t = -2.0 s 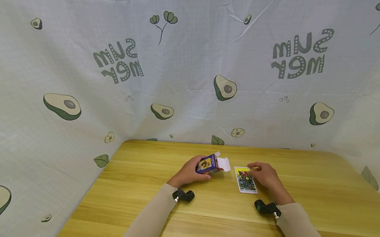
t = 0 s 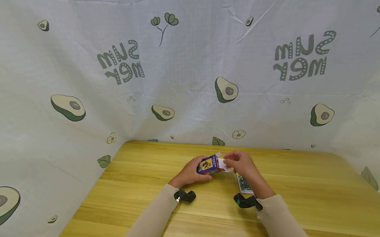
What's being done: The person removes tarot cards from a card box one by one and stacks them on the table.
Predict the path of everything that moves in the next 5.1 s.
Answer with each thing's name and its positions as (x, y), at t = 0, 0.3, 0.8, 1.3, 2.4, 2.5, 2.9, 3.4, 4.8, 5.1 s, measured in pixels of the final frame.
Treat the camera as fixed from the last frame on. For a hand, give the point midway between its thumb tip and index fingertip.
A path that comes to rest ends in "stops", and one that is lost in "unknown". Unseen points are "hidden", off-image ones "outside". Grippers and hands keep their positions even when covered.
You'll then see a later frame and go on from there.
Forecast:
red and black Devil tarot card: hidden hidden hidden hidden (223, 161) (224, 161) (226, 161) (230, 160) (249, 166) (252, 166)
right hand: (232, 160) (229, 161) (228, 162) (229, 164) (235, 162) (236, 162) (240, 160) (248, 159) (266, 161) (265, 161)

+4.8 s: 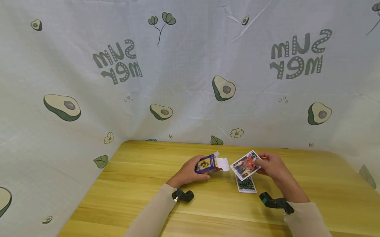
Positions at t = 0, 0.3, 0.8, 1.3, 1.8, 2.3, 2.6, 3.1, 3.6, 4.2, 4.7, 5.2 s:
red and black Devil tarot card: (246, 165) (249, 165) (250, 168) (248, 170) (246, 175) stops
right hand: (263, 160) (262, 160) (262, 159) (259, 161) (256, 165) (255, 166) stops

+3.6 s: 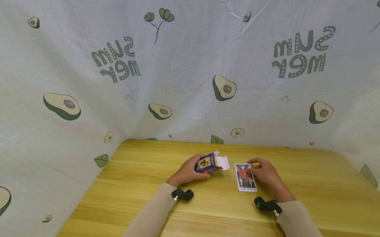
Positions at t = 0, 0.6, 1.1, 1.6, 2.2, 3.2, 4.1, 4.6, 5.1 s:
right hand: (256, 168) (256, 169) (256, 170) (255, 169) (255, 167) (245, 157) (232, 155) (227, 160) (226, 162)

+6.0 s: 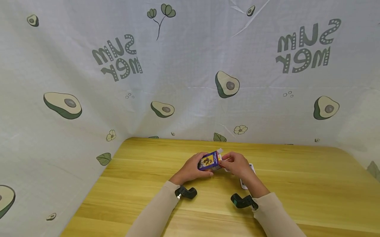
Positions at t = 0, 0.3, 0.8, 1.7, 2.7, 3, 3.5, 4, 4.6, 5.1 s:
purple and yellow Lovers tarot card: hidden (221, 157) (223, 158) (225, 158) (231, 156) (233, 155) (237, 154) (243, 156) (245, 159) (248, 164)
right hand: (229, 162) (231, 161) (233, 160) (238, 158) (249, 155) (252, 153) (256, 152) (259, 151) (260, 150) (262, 154)

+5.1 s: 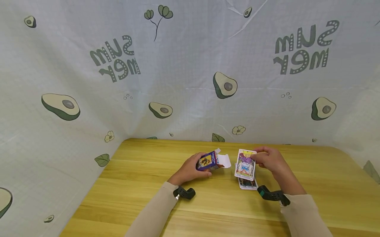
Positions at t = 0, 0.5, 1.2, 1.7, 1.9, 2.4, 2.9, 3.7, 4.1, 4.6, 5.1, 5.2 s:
purple and yellow Lovers tarot card: (246, 165) (248, 170) (247, 173) (247, 173) (247, 174) (247, 175) (247, 174) (247, 175) (246, 175) (247, 176) (244, 180) (244, 180)
right hand: (259, 155) (260, 159) (258, 162) (258, 163) (258, 164) (258, 166) (258, 165) (258, 166) (258, 166) (258, 165) (252, 160) (251, 159)

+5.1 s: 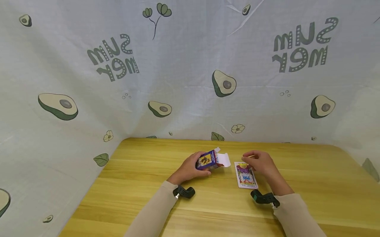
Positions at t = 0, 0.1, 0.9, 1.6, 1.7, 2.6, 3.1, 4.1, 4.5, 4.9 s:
right hand: (251, 159) (250, 158) (240, 153) (233, 155) (233, 156) (228, 162) (227, 164) (232, 163) (237, 162) (242, 161)

